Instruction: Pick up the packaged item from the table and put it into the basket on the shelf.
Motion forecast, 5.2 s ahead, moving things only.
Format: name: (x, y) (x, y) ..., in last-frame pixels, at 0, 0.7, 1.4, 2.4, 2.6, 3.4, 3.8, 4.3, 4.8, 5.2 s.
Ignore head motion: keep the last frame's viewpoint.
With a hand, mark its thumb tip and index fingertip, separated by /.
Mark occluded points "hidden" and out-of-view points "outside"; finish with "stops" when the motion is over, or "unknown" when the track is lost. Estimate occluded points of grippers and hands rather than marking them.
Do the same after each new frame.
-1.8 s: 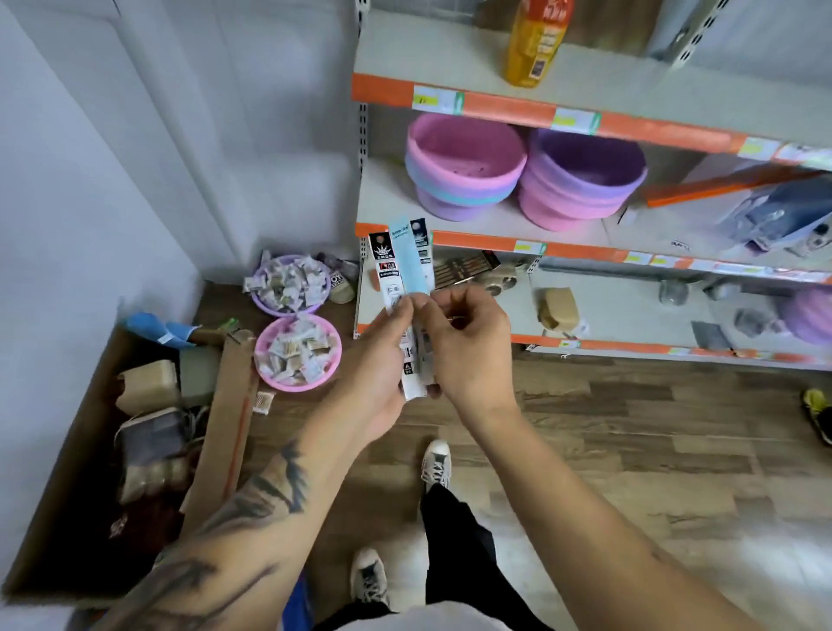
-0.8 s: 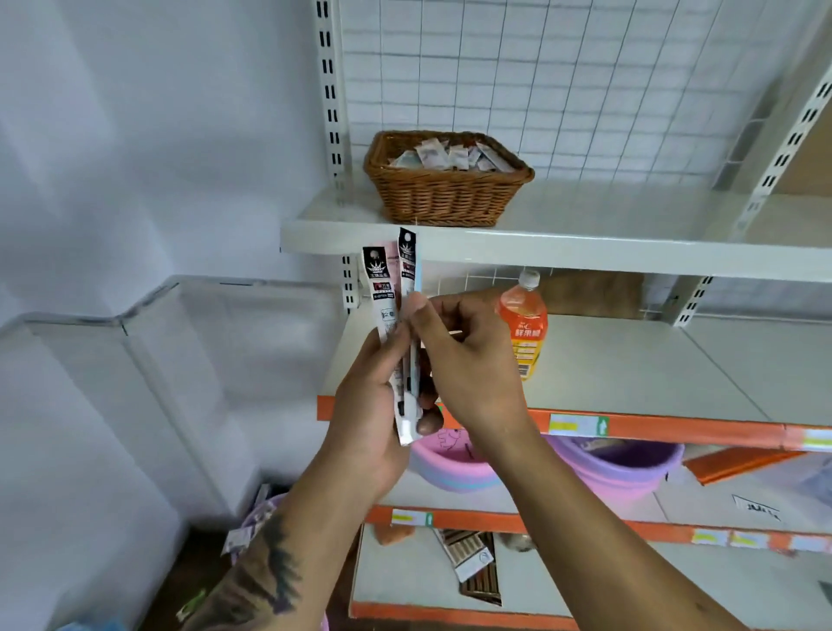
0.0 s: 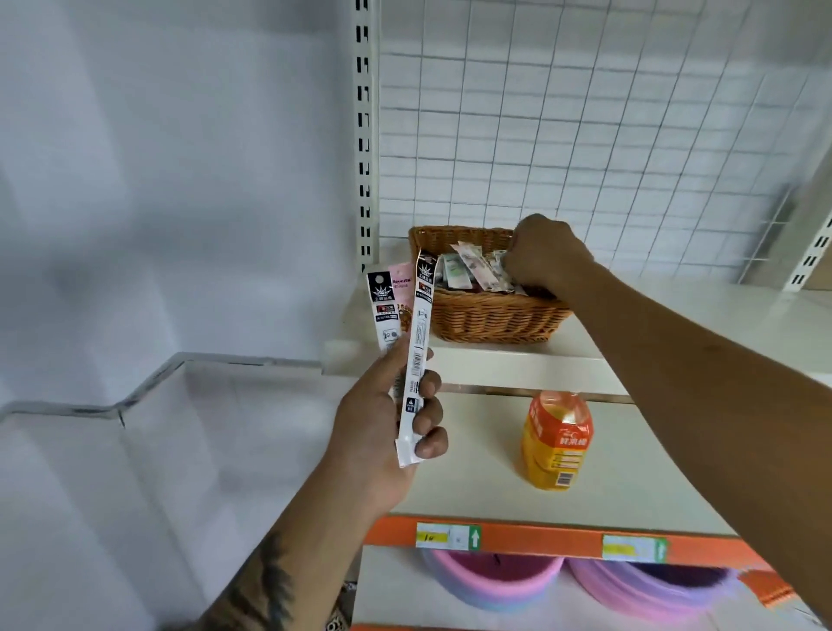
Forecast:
black and white pen refill packet: (417, 358) (470, 330) hidden hidden hidden hidden hidden hidden hidden hidden
black and white pen refill packet: (387, 332) (433, 341) (458, 367) (517, 224) hidden hidden hidden hidden hidden hidden
pink cartoon pen refill packet: (402, 289) (448, 292) (445, 327) (431, 358) (421, 364) (469, 276) hidden hidden hidden hidden
cream pen refill packet: hidden hidden hidden hidden (409, 325) (421, 346) (388, 362) (429, 321) (447, 250) (457, 275)
left hand: (412, 339)/(433, 354) (459, 335)/(475, 350) (462, 358)/(482, 374) (416, 339)/(463, 378) (424, 365)/(452, 388) (434, 337)/(459, 361) (378, 341)/(425, 383) (420, 339)/(436, 349) (429, 373)/(408, 337) (427, 390)/(407, 343)
right hand: (518, 261)/(519, 259) (471, 292)/(488, 282) (521, 230)/(525, 240) (525, 208)/(534, 196) (518, 260)/(508, 259) (479, 258)/(482, 253) (451, 264)/(444, 256) (435, 296)/(452, 308) (459, 219)/(465, 214) (437, 263)/(441, 266)

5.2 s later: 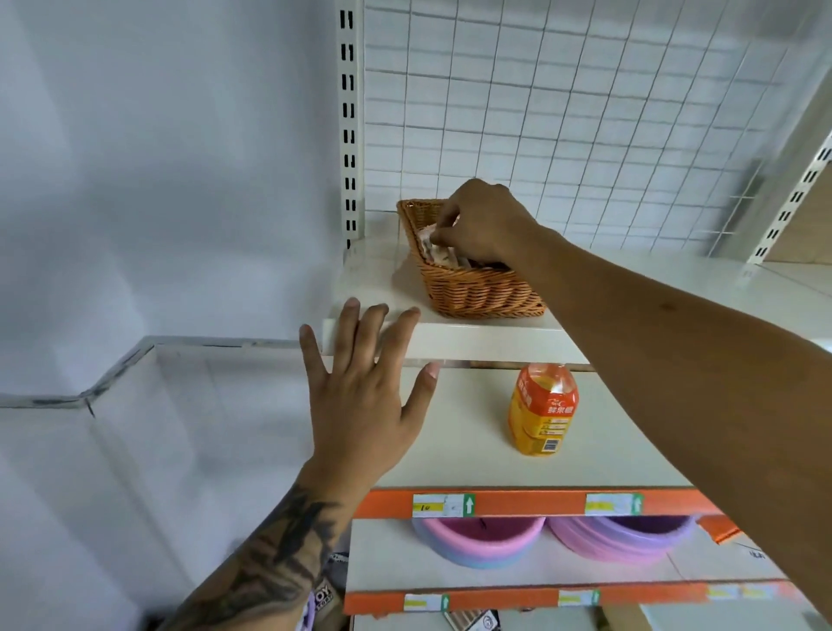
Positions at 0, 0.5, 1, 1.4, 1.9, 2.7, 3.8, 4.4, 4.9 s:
left hand: (429, 365)/(406, 319) (456, 497)/(419, 422) outside unknown
right hand: (432, 236)/(436, 239) (515, 379)/(511, 336) outside unknown

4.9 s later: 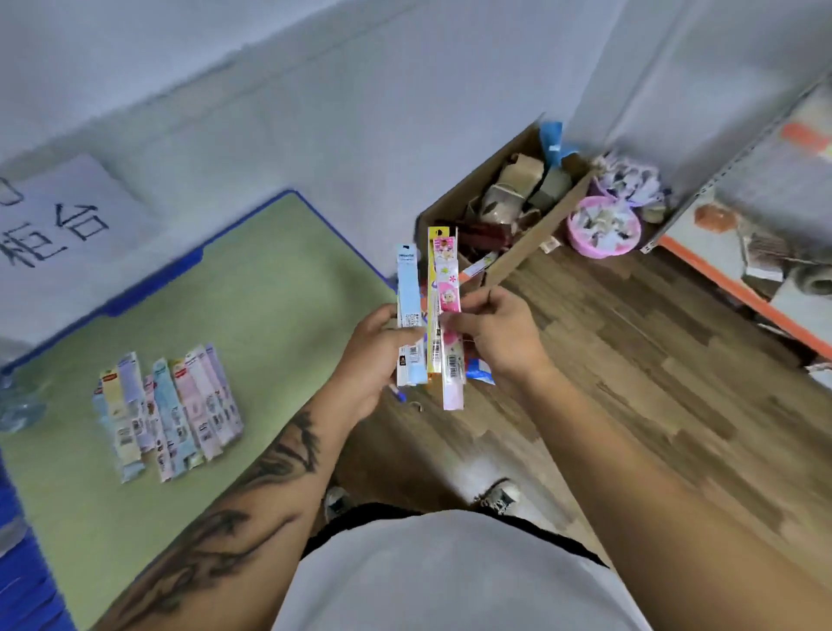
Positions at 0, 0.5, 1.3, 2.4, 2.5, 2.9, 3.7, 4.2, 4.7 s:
pink floral pen refill packet: (449, 310) (742, 304) outside outside outside outside hidden hidden hidden
pale pink pen refill packet with red logo: (452, 388) (705, 378) outside outside outside outside outside outside outside
yellow pen refill packet: (434, 299) (735, 284) outside outside outside outside outside outside outside
pale blue pen refill packet: (410, 314) (719, 285) outside outside outside outside outside outside outside
left hand: (420, 336)/(426, 318) (722, 300)/(745, 291) outside outside outside outside outside outside outside
right hand: (442, 325)/(461, 315) (731, 312)/(749, 310) outside outside outside outside outside outside outside

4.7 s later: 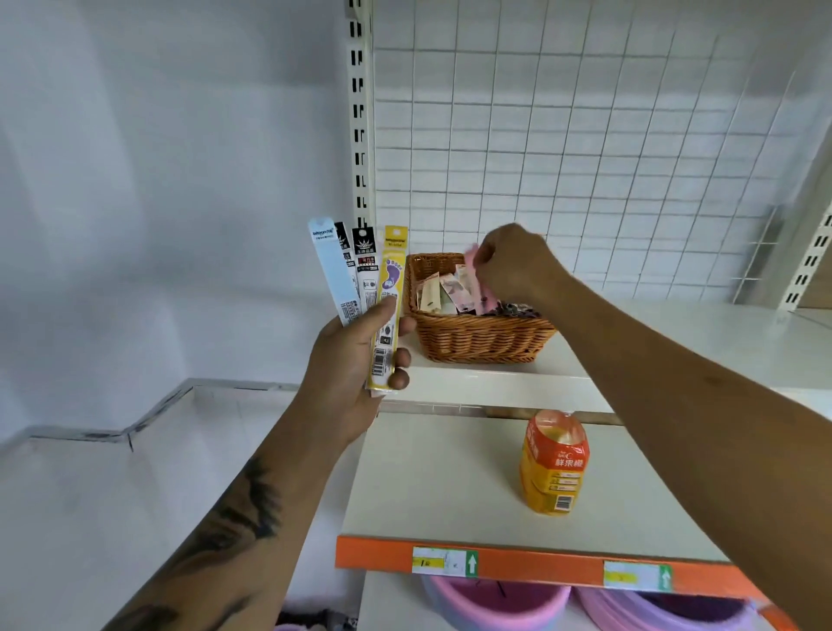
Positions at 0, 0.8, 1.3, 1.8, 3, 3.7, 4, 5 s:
yellow pen refill packet: (387, 308) (427, 301) hidden hidden hidden hidden hidden hidden
black and white pen refill packet: (368, 284) (389, 294) (395, 316) (412, 297) hidden hidden hidden hidden
pale blue pen refill packet: (337, 276) (362, 263) hidden hidden (407, 310) (426, 264) hidden hidden
black and white pen refill packet: (348, 260) hidden hidden (384, 278) (371, 277) (370, 289) (368, 311) (427, 253)
left hand: (395, 303)/(402, 297) (429, 303)/(431, 302) (378, 278)/(421, 311) (412, 286)/(432, 306) (396, 304)/(419, 320) (405, 289)/(424, 314) (352, 285)/(412, 333) (400, 318)/(394, 316)
right hand: (485, 271)/(479, 271) (433, 271)/(440, 267) (507, 280)/(501, 279) (428, 263)/(432, 280) (484, 264)/(466, 262) (430, 241)/(438, 232) (436, 282)/(435, 276) (433, 257)/(443, 240)

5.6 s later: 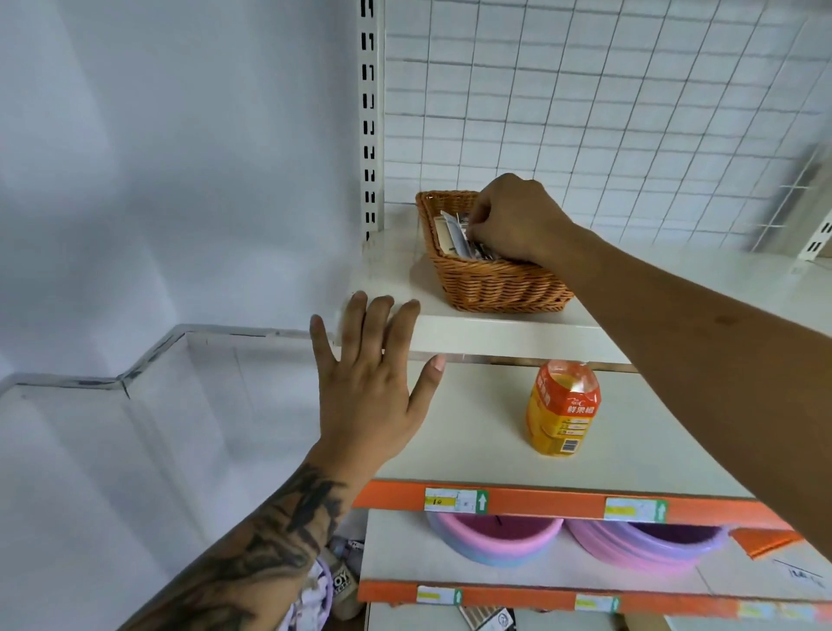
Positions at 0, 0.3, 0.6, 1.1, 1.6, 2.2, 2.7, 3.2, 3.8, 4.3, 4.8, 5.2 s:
left hand: (430, 355)/(401, 313) (437, 370)/(407, 312) (455, 452)/(418, 386) outside unknown
right hand: (475, 230)/(468, 236) (489, 190)/(487, 197) (526, 388)/(534, 324) outside unknown

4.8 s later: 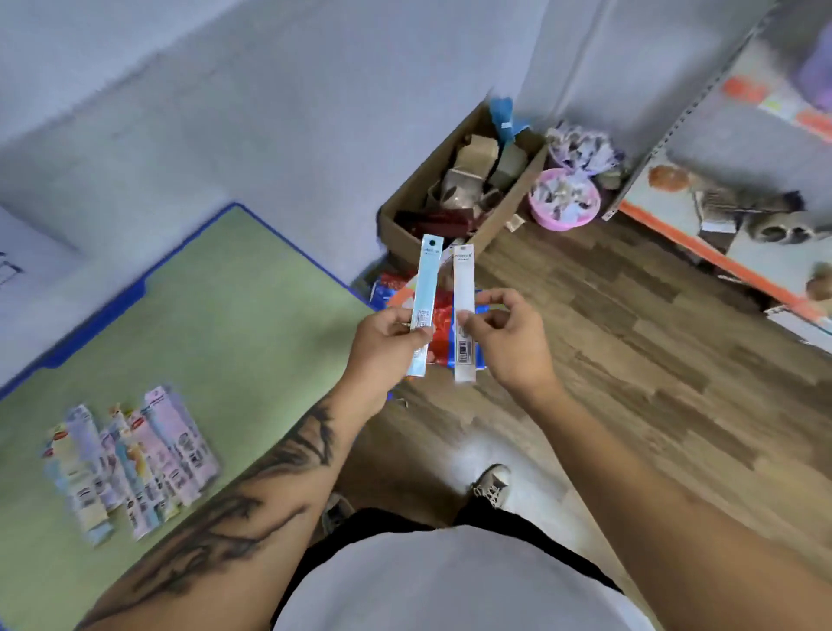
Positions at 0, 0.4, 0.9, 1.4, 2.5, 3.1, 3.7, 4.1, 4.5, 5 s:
lavender white pen refill packet: (464, 314) (724, 276) outside outside outside outside hidden hidden hidden hidden
turquoise pen refill packet: (424, 306) (662, 272) (801, 183) outside outside outside outside outside outside hidden
left hand: (429, 335)/(431, 327) (660, 297)/(660, 293) (806, 197)/(810, 197) outside outside outside outside outside outside outside
right hand: (462, 316)/(475, 308) (724, 275)/(744, 275) outside outside outside outside outside outside outside outside

